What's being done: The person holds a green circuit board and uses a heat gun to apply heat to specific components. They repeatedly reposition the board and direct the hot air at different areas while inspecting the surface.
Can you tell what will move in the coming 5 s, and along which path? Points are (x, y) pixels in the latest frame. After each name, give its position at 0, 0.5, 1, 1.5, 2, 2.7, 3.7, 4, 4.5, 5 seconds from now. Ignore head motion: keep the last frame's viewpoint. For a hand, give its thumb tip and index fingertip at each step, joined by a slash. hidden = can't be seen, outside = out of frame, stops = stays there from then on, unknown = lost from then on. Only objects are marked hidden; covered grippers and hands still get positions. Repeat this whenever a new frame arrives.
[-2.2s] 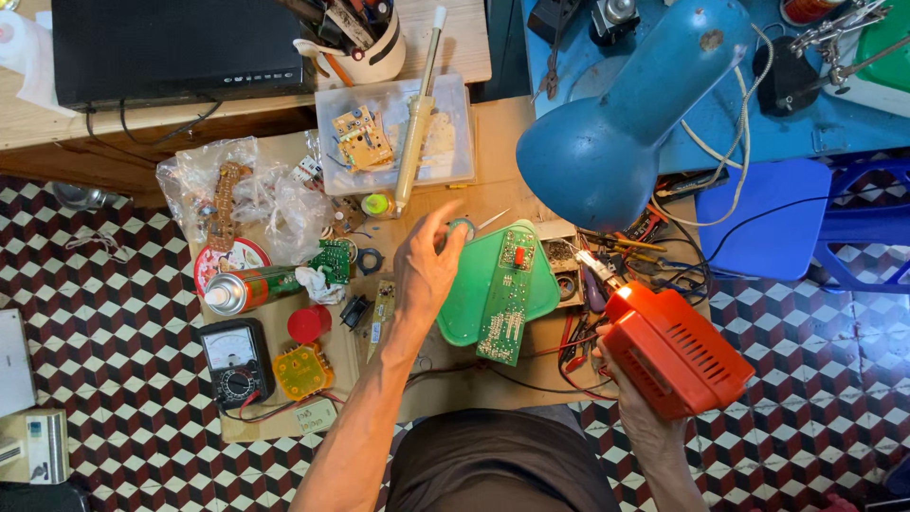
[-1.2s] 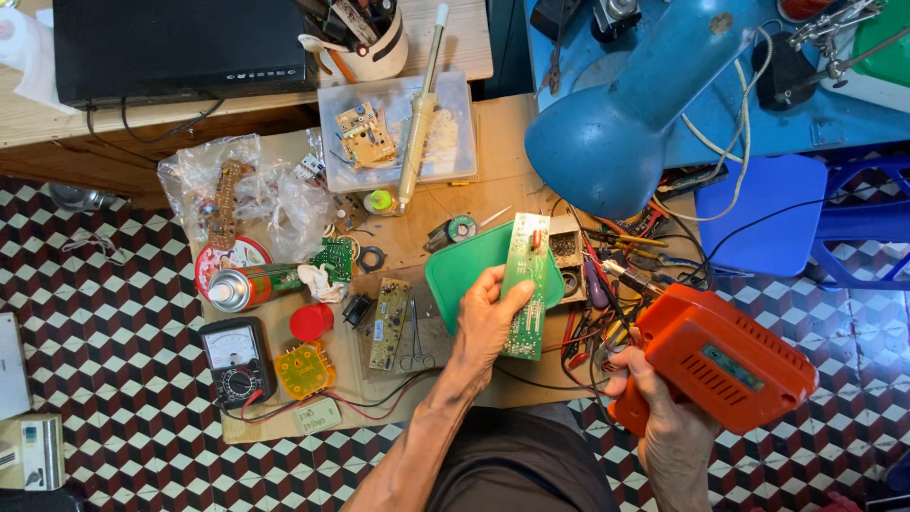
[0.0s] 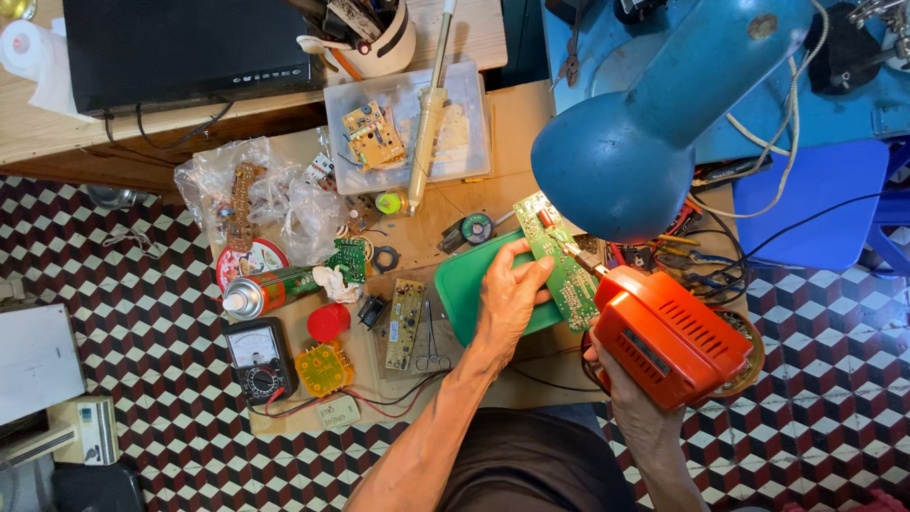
long green circuit board: (559, 262) (563, 266) (565, 272) (565, 280) (546, 289) (516, 283) (479, 262) (509, 227) (530, 202) (529, 201)
orange soldering heat gun: (665, 336) (659, 338) (668, 345) (669, 342) (703, 361) (731, 394) (733, 337) (729, 310) (706, 289) (697, 281)
left hand: (548, 260)/(541, 246) (550, 260)/(550, 246) (554, 264)/(554, 251) (549, 265)/(552, 255) (543, 260)/(548, 259) (517, 269)/(533, 258) (498, 276)/(496, 275) (508, 267)/(501, 250) (523, 243)/(520, 225) (526, 240)/(521, 224)
right hand: (611, 363)/(599, 334) (613, 362)/(597, 335) (612, 357)/(626, 319) (594, 355)/(610, 323) (652, 362)/(660, 326) (647, 404)/(648, 376) (670, 366)/(675, 337) (668, 341)/(663, 319) (647, 322)/(635, 312) (639, 320)/(634, 309)

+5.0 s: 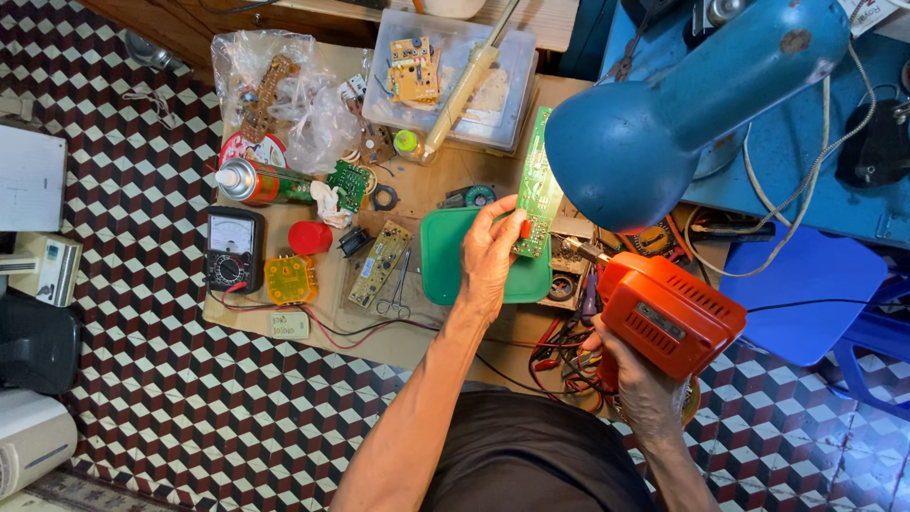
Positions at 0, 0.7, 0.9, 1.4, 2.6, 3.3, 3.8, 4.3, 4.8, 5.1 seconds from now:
long green circuit board: (537, 182) (535, 181) (537, 181) (536, 179) (531, 178) (526, 177) (520, 179) (517, 180) stops
orange soldering heat gun: (667, 313) (662, 310) (663, 311) (661, 311) (655, 303) (658, 316) (650, 312) (646, 309) (641, 305) (639, 303)
left hand: (520, 217)/(522, 202) (517, 216)/(518, 200) (517, 217)/(518, 201) (517, 216)/(516, 200) (509, 217)/(511, 200) (507, 220)/(508, 207) (502, 223)/(498, 210) stops
right hand: (599, 332)/(598, 321) (598, 328)/(603, 315) (601, 327)/(605, 314) (597, 325)/(598, 317) (589, 323)/(592, 308) (591, 340)/(582, 324) (590, 336)/(578, 317) (585, 326)/(585, 313) (582, 324)/(584, 308) (582, 320)/(584, 305)

